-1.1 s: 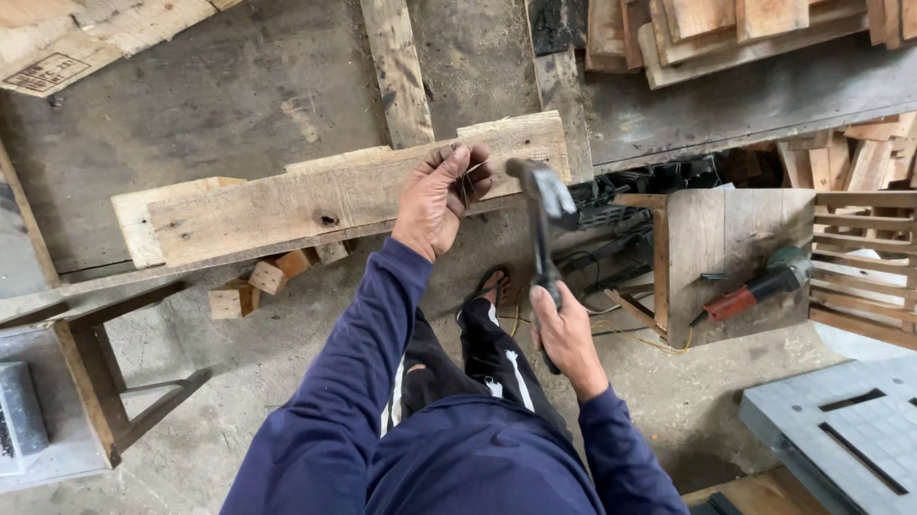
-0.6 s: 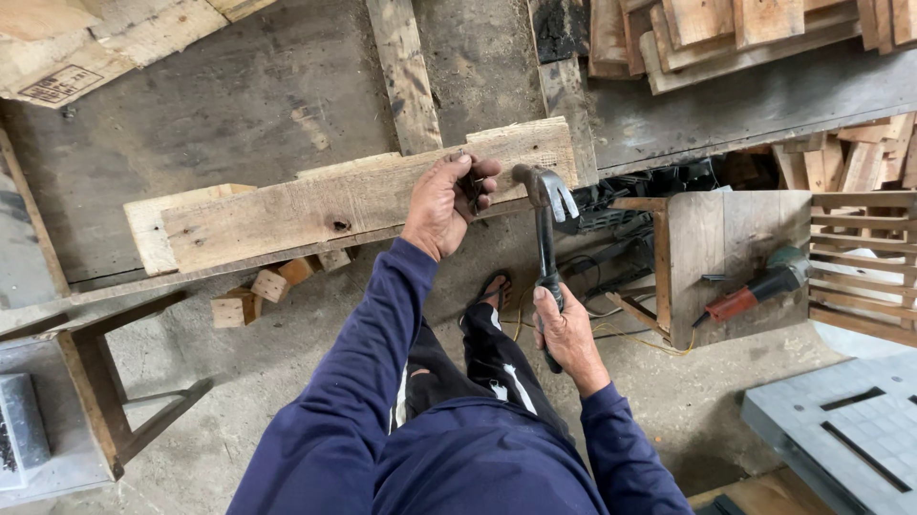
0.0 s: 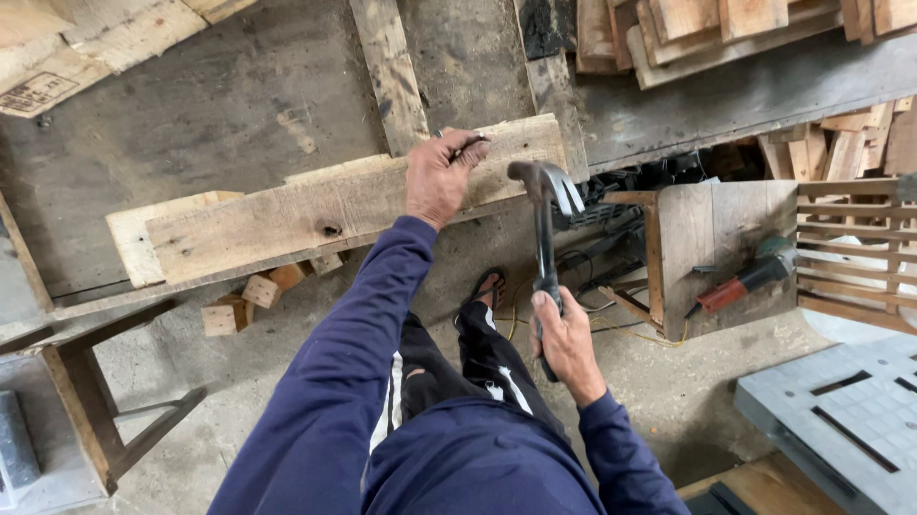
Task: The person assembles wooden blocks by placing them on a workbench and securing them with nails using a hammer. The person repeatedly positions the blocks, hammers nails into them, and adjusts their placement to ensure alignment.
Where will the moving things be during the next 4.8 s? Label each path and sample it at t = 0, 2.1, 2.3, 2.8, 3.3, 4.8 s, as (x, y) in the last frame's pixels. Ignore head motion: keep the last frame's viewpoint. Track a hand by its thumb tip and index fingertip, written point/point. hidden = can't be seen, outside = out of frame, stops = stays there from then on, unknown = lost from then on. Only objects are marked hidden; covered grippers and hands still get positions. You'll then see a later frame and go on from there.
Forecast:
claw hammer with black handle: (546, 246) (548, 219) (533, 237) (388, 71) (336, 113) (336, 113)
pale wooden block: (160, 226) (160, 226) (160, 226) (160, 226) (149, 248) (200, 236)
handful of dark nails: (461, 149) (419, 115) (416, 126) (221, 306) hidden hidden
left hand: (486, 149)/(486, 146) (426, 126)/(427, 111) (425, 128)/(429, 120) (228, 290)/(226, 283) (84, 284)/(83, 261) (153, 335)/(65, 248)
right hand: (538, 297)/(536, 305) (550, 272)/(549, 287) (542, 277)/(543, 287) (413, 138)/(416, 88) (213, 348)/(212, 299) (258, 282)/(211, 242)

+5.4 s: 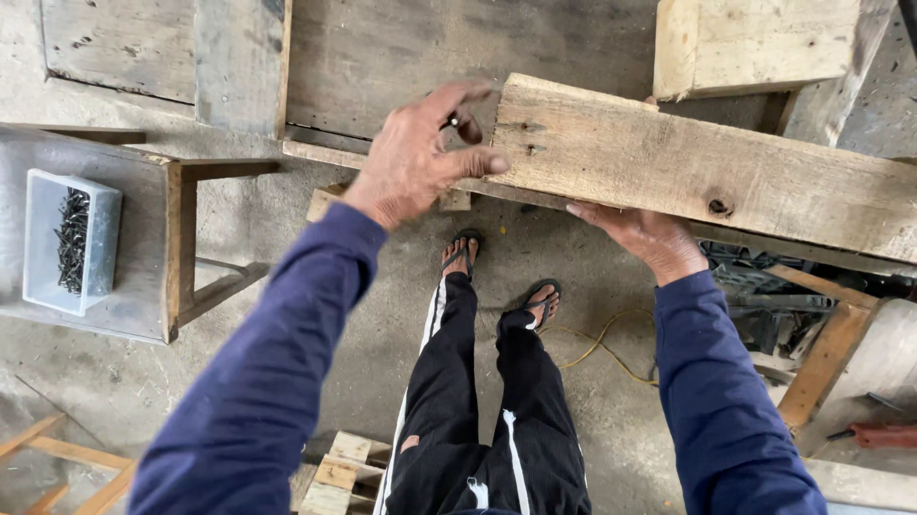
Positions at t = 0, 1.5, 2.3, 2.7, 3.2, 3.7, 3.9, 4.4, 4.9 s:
claw hammer with black handle: (911, 21) (911, 21) (911, 21) outside (861, 178) (765, 243) (789, 232) (752, 220) (753, 244)
long wooden plank with a knot: (724, 175) (721, 176) (784, 155) (784, 155) (794, 131) stops
pale wooden block: (573, 107) (567, 107) (640, 18) stops
handful of dark nails: (453, 123) (475, 143) (548, 151) (634, 97) (562, 79) (628, 83) (617, 88) (611, 95) outside
left hand: (509, 177)/(486, 84) (506, 151)/(492, 130) (540, 106)/(557, 82) (619, 49)/(634, 49) (598, 70)/(592, 68) (649, 89)/(654, 67) (643, 92)/(655, 72) (628, 98)/(648, 73) outside
right hand: (587, 212)/(570, 183) (571, 206)/(562, 195) (842, 224)/(905, 176) outside (807, 256)/(803, 255) (716, 311)/(716, 321) (733, 316)/(724, 303) (715, 287)/(703, 292) (717, 320)/(700, 328)

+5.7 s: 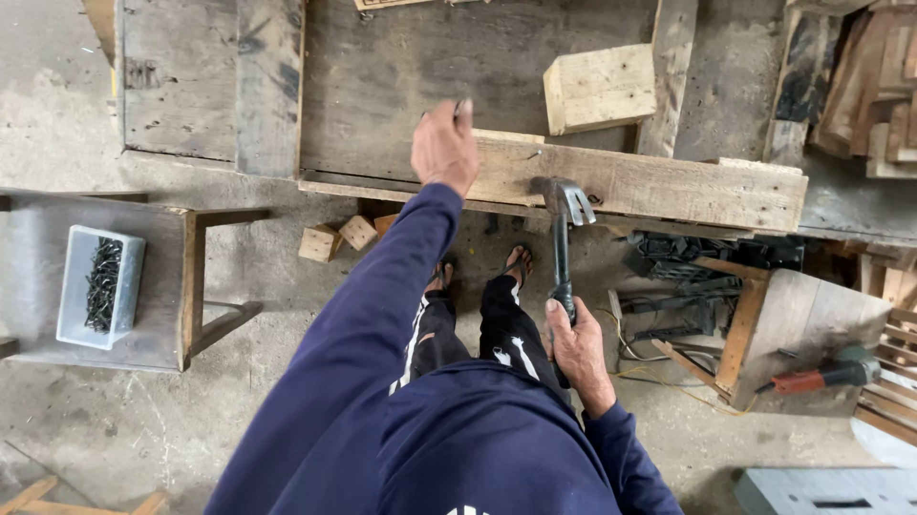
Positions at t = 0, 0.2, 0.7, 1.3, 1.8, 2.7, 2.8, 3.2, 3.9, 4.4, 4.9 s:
claw hammer with black handle: (562, 260) (579, 264) (565, 236) (608, 184) (584, 202) (575, 223) (576, 223) (582, 232) (553, 243) (542, 233) (533, 236)
long wooden plank with a knot: (619, 185) (620, 186) (618, 183) (621, 170) (627, 174) (625, 177) (622, 174) (622, 174) (622, 174) (609, 160) (610, 164)
handful of dark nails: (458, 110) hidden hidden hidden hidden (457, 151) (457, 166) (449, 163) (455, 171) hidden hidden
left hand: (467, 102)/(460, 117) (487, 91)/(480, 85) (484, 87)/(476, 100) (477, 84)/(468, 92) (475, 84)/(466, 97) (446, 123)/(455, 127) (444, 136)/(453, 136) (470, 155)/(463, 147) (471, 164)/(468, 154) (447, 184)/(440, 131) (449, 190)/(441, 139)
right hand: (551, 303)/(550, 314) (567, 309)/(559, 317) (553, 277)/(550, 287) (598, 254)/(591, 270) (576, 260)/(568, 275) (574, 272)/(570, 284) (575, 271)/(573, 281) (577, 274)/(581, 279) (547, 299)/(543, 298) (536, 284)/(537, 295) (536, 276)/(528, 288)

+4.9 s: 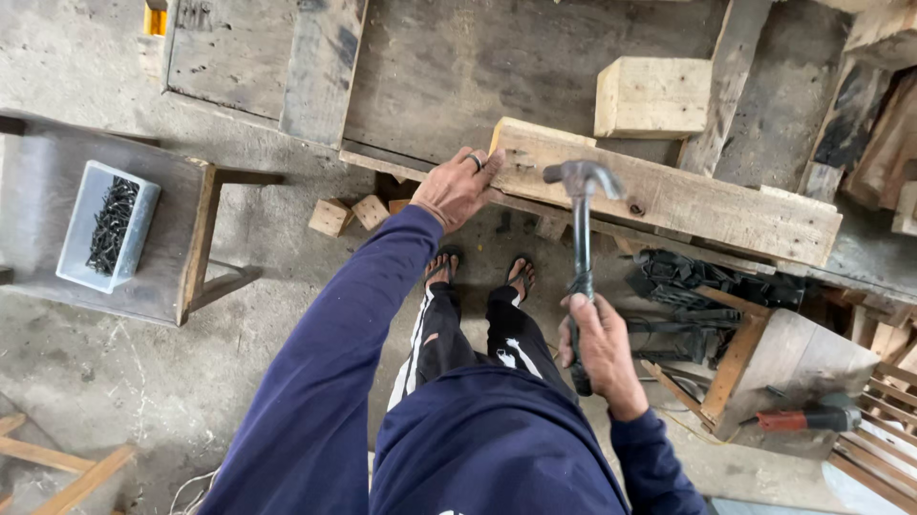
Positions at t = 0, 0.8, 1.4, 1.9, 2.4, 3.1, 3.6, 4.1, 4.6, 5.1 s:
claw hammer with black handle: (582, 257) (583, 259) (574, 227) (564, 234) (561, 242) (748, 213) (794, 191) stops
long wooden plank with a knot: (661, 199) (659, 205) (663, 193) (664, 192) (663, 195) (684, 202) (655, 202) (662, 178) (666, 198) (691, 212)
pale wooden block: (653, 97) (653, 97) (653, 97) (653, 97) (653, 97) (653, 97) (653, 97) (659, 141) (657, 175) (657, 175)
handful of dark nails: hidden (459, 159) hidden hidden hidden (524, 170) hidden hidden hidden hidden
left hand: (494, 198)/(498, 148) (480, 151)/(474, 122) (460, 144)/(447, 137) (464, 146)/(449, 141) (478, 153)/(449, 135) (539, 163)/(530, 161) (617, 224)/(612, 241) (613, 197)/(611, 216) (626, 220)/(582, 246) (601, 220)/(579, 243)
right hand: (578, 297)/(564, 306) (569, 285)/(572, 292) (586, 272)/(579, 280) (573, 272)/(565, 280) (566, 291)/(565, 303) (791, 261)/(820, 253) (796, 178)/(807, 148) (679, 140)/(665, 124) (756, 191)/(748, 183) (739, 263)/(715, 266)

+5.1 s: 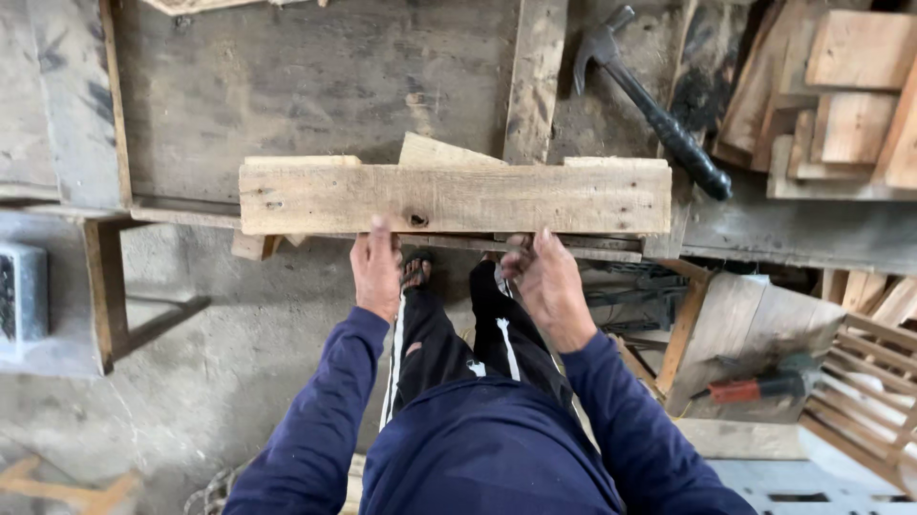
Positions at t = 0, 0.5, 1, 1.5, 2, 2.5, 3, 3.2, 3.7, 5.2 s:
long wooden plank with a knot: (456, 199) (465, 210) (458, 219) (457, 220) (454, 223) stops
pale wooden block: (450, 154) (466, 165) (469, 177) (469, 160) (461, 159) (448, 164) (457, 166) (459, 166) (466, 163) (455, 178)
left hand: (385, 221)/(387, 246) (399, 226)/(397, 253) (407, 249)/(400, 248) (411, 260)/(398, 170) (393, 243)/(389, 187) (400, 243)/(390, 180) (403, 248)/(389, 193) (405, 250)/(393, 190) (397, 253)/(392, 196) (348, 171)/(354, 155)
right hand: (549, 239)/(532, 246) (550, 247)/(535, 253) (532, 256)/(525, 252) (502, 247)/(468, 234) (497, 238)/(467, 239) (462, 244)/(462, 211) (457, 255)/(487, 204) (459, 253)/(489, 209) (477, 248)/(457, 224) (455, 280)/(492, 242)

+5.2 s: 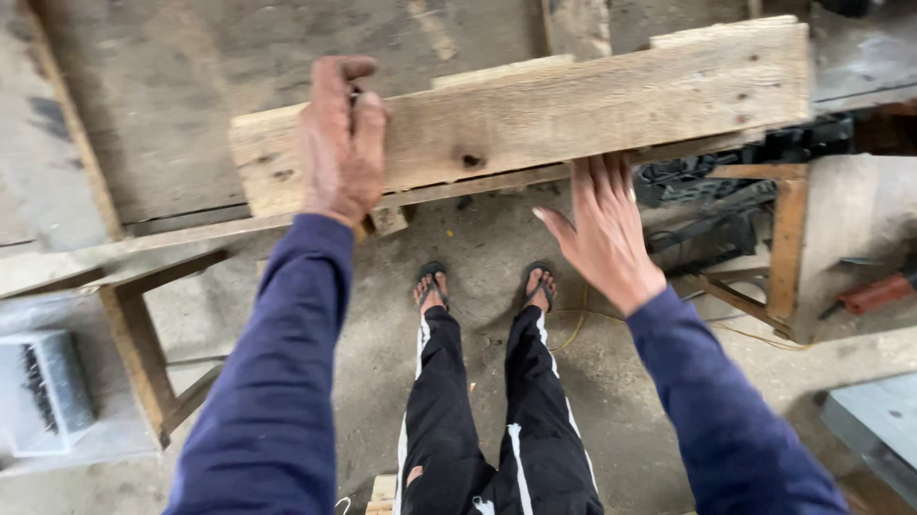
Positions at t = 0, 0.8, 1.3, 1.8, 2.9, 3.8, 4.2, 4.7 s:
long wooden plank with a knot: (516, 122) (509, 109) (504, 109) (501, 111) (501, 110) (505, 116) (499, 116) (492, 118)
pale wooden block: (502, 72) (488, 54) (489, 60) (493, 61) stops
left hand: (367, 83)/(368, 64) (453, 199)/(414, 71) (424, 178)/(417, 71) (433, 187)/(418, 65) (437, 169)/(428, 66) (424, 180)/(428, 74) stops
right hand: (527, 215)/(564, 151) (479, 205)/(502, 178) (522, 176)/(569, 116) (516, 169)/(543, 133) (532, 195)/(567, 130) (402, 228)/(401, 191) (414, 219)/(409, 200) (419, 216)/(412, 197)

